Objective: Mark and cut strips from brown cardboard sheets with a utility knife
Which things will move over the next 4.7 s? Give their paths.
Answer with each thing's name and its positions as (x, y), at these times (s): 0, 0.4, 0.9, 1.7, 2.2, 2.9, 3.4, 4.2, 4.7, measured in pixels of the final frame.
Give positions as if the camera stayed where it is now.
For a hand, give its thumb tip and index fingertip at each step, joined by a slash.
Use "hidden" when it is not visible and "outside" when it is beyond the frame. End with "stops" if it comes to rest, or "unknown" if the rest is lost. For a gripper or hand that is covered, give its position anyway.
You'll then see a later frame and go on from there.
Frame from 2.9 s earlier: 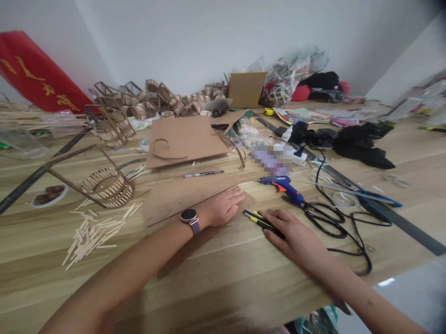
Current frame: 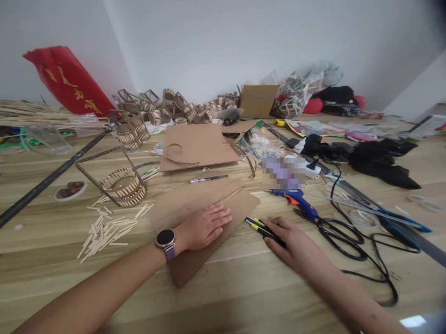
black and yellow utility knife: (270, 234) (267, 237) (265, 233) (262, 238) (258, 243) (257, 243) (256, 249) (250, 259) (246, 263)
left hand: (223, 230)/(233, 220) (223, 230)/(233, 220) (224, 224)/(231, 215) (224, 224)/(232, 215) (223, 225)/(231, 215) (208, 236)/(219, 224) stops
right hand: (269, 238)/(258, 224) (268, 243)/(255, 228) (264, 236)/(252, 222) (261, 243)/(249, 228) (258, 247)/(246, 231) (257, 248)/(245, 233) (254, 253)/(242, 237) (251, 264)/(235, 246) (247, 268)/(232, 252)

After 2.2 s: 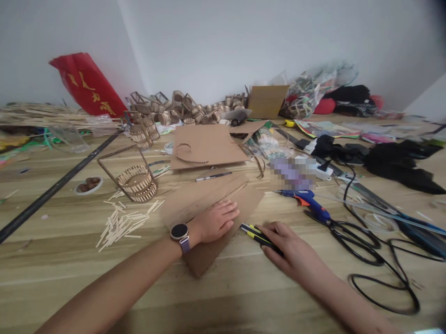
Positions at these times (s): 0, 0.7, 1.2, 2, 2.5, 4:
black and yellow utility knife: (266, 241) (264, 242) (263, 248) (256, 258) (252, 262) (231, 293)
left hand: (231, 222)/(239, 213) (216, 232)/(227, 221) stops
right hand: (267, 245)/(254, 229) (266, 246)/(253, 231) (263, 251)/(250, 235) (259, 261)/(244, 243) (255, 265)/(240, 249) (241, 295)/(224, 276)

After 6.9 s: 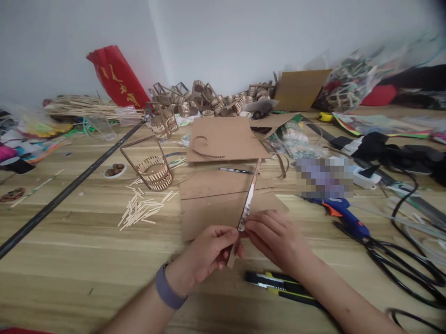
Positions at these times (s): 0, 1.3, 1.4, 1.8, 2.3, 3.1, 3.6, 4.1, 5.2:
black and yellow utility knife: (289, 288) (289, 288) (289, 288) (304, 283) (256, 241) (262, 232) (266, 228) (258, 231) (256, 233)
long narrow cardboard strip: (246, 212) (234, 214) (232, 214) (222, 208) (228, 206) (237, 209) (239, 212) (234, 214) (237, 219)
scrap of white tape: (247, 208) hidden hidden (376, 229) stops
left hand: (245, 230)/(241, 250) (239, 236)/(239, 236) (237, 232)/(237, 235) (230, 221)/(228, 231) (237, 233)/(240, 231) (242, 234)/(248, 227) (241, 235)/(247, 228) (239, 229)/(244, 225) (236, 228)/(241, 225)

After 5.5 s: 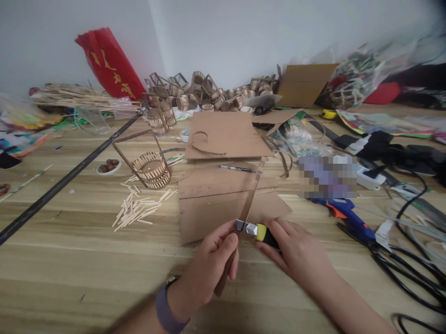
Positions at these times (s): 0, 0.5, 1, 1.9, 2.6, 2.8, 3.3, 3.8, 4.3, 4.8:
black and yellow utility knife: (270, 238) (278, 229) (277, 228) (268, 238) (284, 228) (273, 238) (275, 237) (277, 234) (282, 231) (285, 228)
long narrow cardboard strip: (241, 225) (242, 223) (242, 223) (235, 246) (239, 241) (238, 242) (239, 241) stops
left hand: (240, 230)/(247, 226) (239, 232)/(247, 223) (242, 233)/(248, 225) (241, 232)/(248, 233) (242, 235)/(249, 230) (241, 235)/(247, 228) (241, 236)/(245, 226) (243, 237)/(248, 228) stops
right hand: (257, 241)/(262, 231) (264, 231)/(269, 223) (262, 229)/(267, 224) (254, 241)/(260, 233) (269, 228)/(272, 221) (259, 240)/(262, 231) (262, 239)/(265, 230) (263, 236)/(265, 227) (266, 230)/(270, 223) (269, 227)/(272, 218)

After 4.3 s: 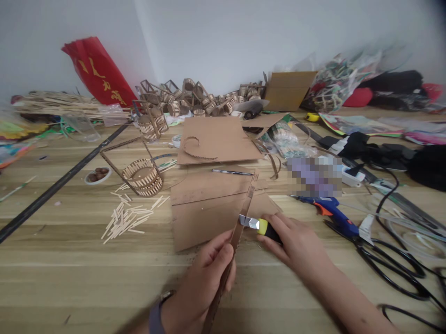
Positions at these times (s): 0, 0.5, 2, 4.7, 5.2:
black and yellow utility knife: (272, 232) (276, 228) (272, 220) (284, 228) (284, 228)
long narrow cardboard strip: (233, 244) (235, 244) (228, 247) (235, 227) (231, 200)
left hand: (235, 241)/(244, 233) (234, 243)/(244, 235) (232, 238)/(235, 232) (245, 230)/(232, 205) (240, 232)/(235, 221)
right hand: (257, 232)/(261, 225) (260, 229)/(263, 220) (263, 217)/(266, 212) unknown

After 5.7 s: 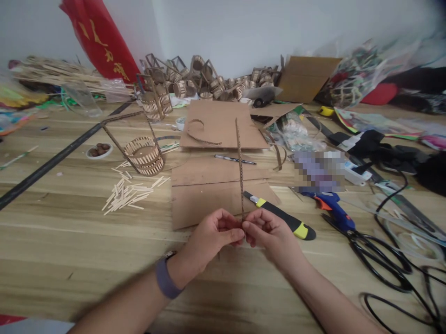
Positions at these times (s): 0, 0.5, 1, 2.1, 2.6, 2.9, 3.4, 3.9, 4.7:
long narrow cardboard strip: (241, 176) (231, 182) (231, 184) (249, 190) (253, 196) (254, 185) (244, 171) (236, 158) (231, 160)
left hand: (251, 231)/(236, 227) (243, 221)/(229, 218) (246, 227)/(230, 225) (240, 230)/(243, 229) (245, 241)/(247, 240) (251, 247)/(246, 244) (244, 243)/(244, 245) (238, 238)/(243, 242) (237, 236)/(241, 240)
right hand: (240, 223)/(247, 226) (242, 230)/(235, 230) (243, 230)/(239, 235) (242, 229)/(244, 240) (251, 240)/(254, 250) (255, 245)/(259, 255) (256, 244)/(253, 251) (253, 238)/(250, 247) (251, 233)/(245, 243)

